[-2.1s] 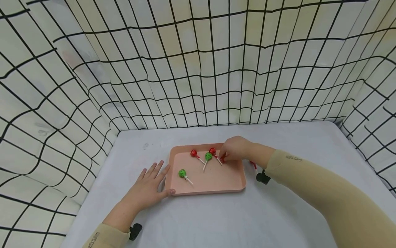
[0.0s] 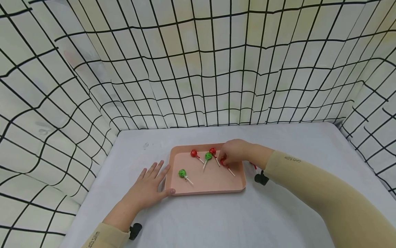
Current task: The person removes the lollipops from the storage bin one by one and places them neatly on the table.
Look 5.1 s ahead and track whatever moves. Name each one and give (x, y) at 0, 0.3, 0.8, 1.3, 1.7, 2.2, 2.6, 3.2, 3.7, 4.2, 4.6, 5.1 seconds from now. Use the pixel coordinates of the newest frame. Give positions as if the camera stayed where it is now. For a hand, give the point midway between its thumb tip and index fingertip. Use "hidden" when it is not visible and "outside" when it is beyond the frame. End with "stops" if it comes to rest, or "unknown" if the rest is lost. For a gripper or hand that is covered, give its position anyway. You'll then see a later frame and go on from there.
red lollipop: (225, 163) (225, 163) (224, 163) (226, 157) (236, 150) (257, 150) (274, 151) (277, 157) stops
right hand: (213, 164) (214, 164) (214, 162) (215, 155) (226, 149) (247, 149) (263, 150) (266, 156) (265, 157) (264, 155) (263, 153) (254, 150)

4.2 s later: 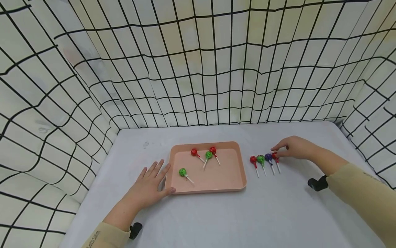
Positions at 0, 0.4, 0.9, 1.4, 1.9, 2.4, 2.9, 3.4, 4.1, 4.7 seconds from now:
right hand: (265, 154) (264, 153) (254, 149) (235, 146) (215, 145) (205, 147) (201, 153) (199, 155) (200, 158) (200, 160)

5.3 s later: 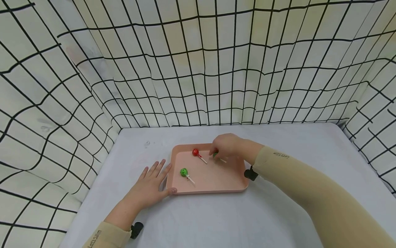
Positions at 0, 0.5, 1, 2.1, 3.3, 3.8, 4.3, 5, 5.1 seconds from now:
green lollipop: (215, 156) (216, 158) (216, 159) (216, 158) (246, 143) (273, 148) (289, 150) (287, 157) (286, 158)
right hand: (205, 158) (207, 160) (207, 161) (206, 159) (234, 143) (261, 146) (276, 149) (274, 156) (273, 156)

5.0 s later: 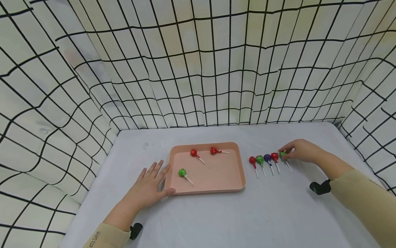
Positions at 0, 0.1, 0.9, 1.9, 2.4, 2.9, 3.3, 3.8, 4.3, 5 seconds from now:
right hand: (271, 156) (270, 156) (271, 153) (262, 148) (247, 146) (225, 147) (213, 149) (210, 154) stops

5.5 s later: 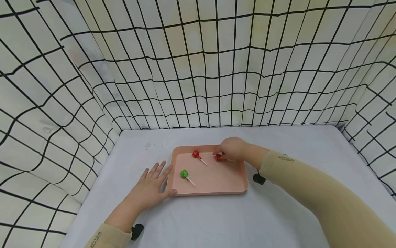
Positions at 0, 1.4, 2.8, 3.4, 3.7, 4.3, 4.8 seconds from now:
red lollipop: (218, 157) (220, 159) (236, 146) (262, 146) (281, 150) (293, 155) (292, 158)
right hand: (210, 158) (210, 161) (225, 146) (251, 145) (269, 149) (280, 153) (279, 156)

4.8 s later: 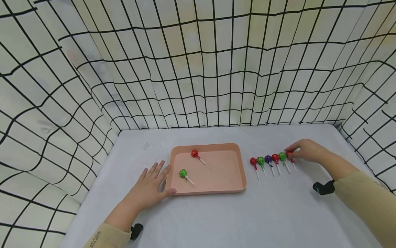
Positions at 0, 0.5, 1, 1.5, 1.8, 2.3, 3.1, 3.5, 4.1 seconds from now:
right hand: (277, 155) (278, 152) (276, 150) (262, 147) (252, 147) (230, 146) (195, 158) (182, 165) (173, 172)

